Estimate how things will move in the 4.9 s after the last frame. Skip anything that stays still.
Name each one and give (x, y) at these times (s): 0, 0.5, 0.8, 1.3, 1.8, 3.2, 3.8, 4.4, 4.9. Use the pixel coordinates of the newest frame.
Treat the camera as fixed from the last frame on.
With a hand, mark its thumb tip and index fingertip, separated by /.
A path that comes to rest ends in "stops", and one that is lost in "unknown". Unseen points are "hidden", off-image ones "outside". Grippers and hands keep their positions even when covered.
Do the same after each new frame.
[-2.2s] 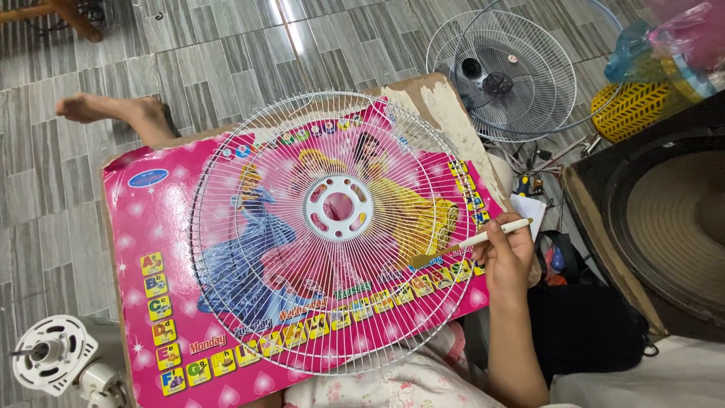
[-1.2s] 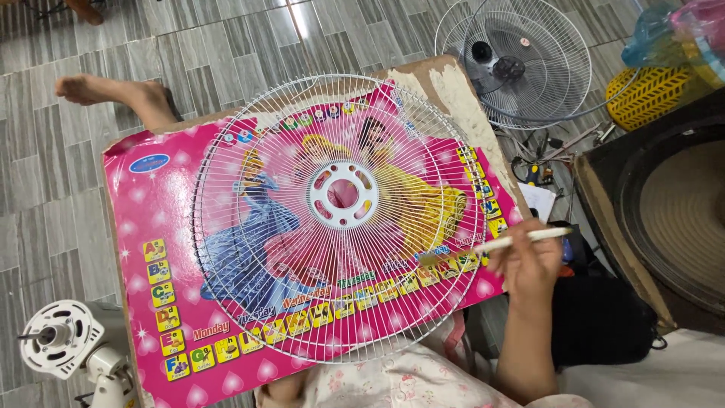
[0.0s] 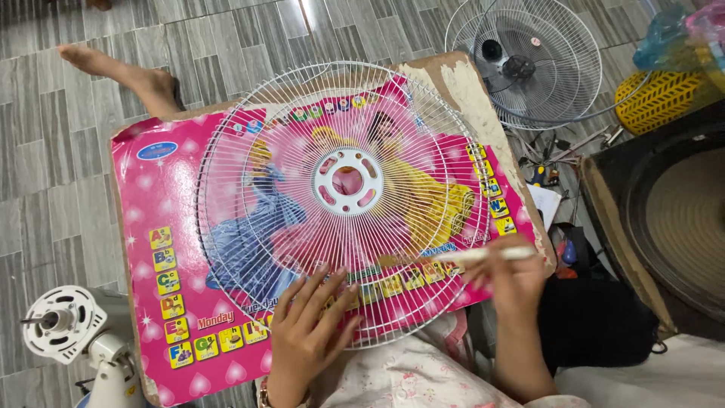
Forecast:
white wire fan guard: (348, 181) (334, 176) stops
white-handled paintbrush: (458, 257) (448, 250) (447, 252) (461, 247) (451, 274) (483, 236) (469, 241) (433, 259) (438, 269)
left hand: (360, 313)/(354, 285) (333, 306)/(335, 279) (359, 303)/(346, 270) (356, 302)/(346, 270) (356, 302)/(345, 269) (356, 302)/(346, 270) (358, 302)/(347, 269) (357, 317)/(341, 278) (363, 319)/(344, 277)
right hand: (487, 254)/(490, 246) (485, 246)/(480, 240) (485, 250)/(477, 242) (494, 240)/(490, 232) (482, 260)/(473, 257) (520, 228)/(513, 228) (505, 234)/(499, 233) (467, 259)/(464, 250) (481, 257)/(469, 253)

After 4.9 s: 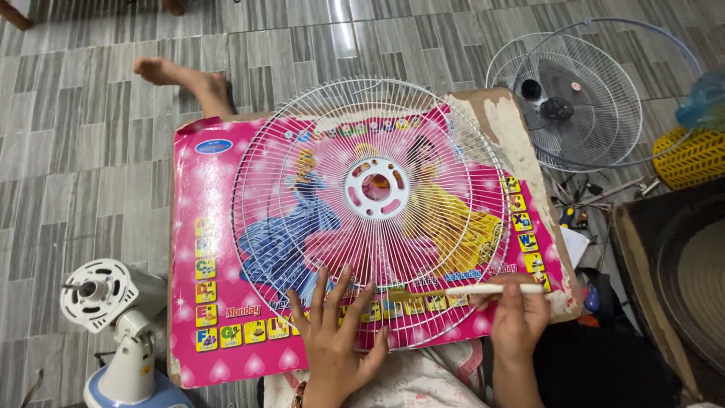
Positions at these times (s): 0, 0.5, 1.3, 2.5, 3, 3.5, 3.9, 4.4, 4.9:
white wire fan guard: (376, 189) (374, 192) (376, 184) (365, 191) (365, 191) (365, 192) (363, 191) (364, 190) (363, 200)
white-handled paintbrush: (464, 291) (505, 270) (521, 280) (488, 272) (519, 255) (515, 263) (499, 268) (519, 265) (523, 273)
left hand: (386, 328)/(374, 284) (390, 321)/(382, 277) (390, 306)/(385, 270) (400, 314)/(388, 277) (395, 311)/(387, 277) (395, 310)/(387, 277) (395, 311)/(385, 277) (394, 315)/(388, 276) (403, 334)/(414, 266)
right hand: (510, 285)/(498, 280) (542, 270)/(537, 268) (563, 261)/(552, 266) (532, 259)/(528, 256) (564, 254)/(563, 254) (558, 257)/(558, 255) (542, 259)/(541, 257) (564, 252)/(565, 249) (571, 261)/(563, 262)

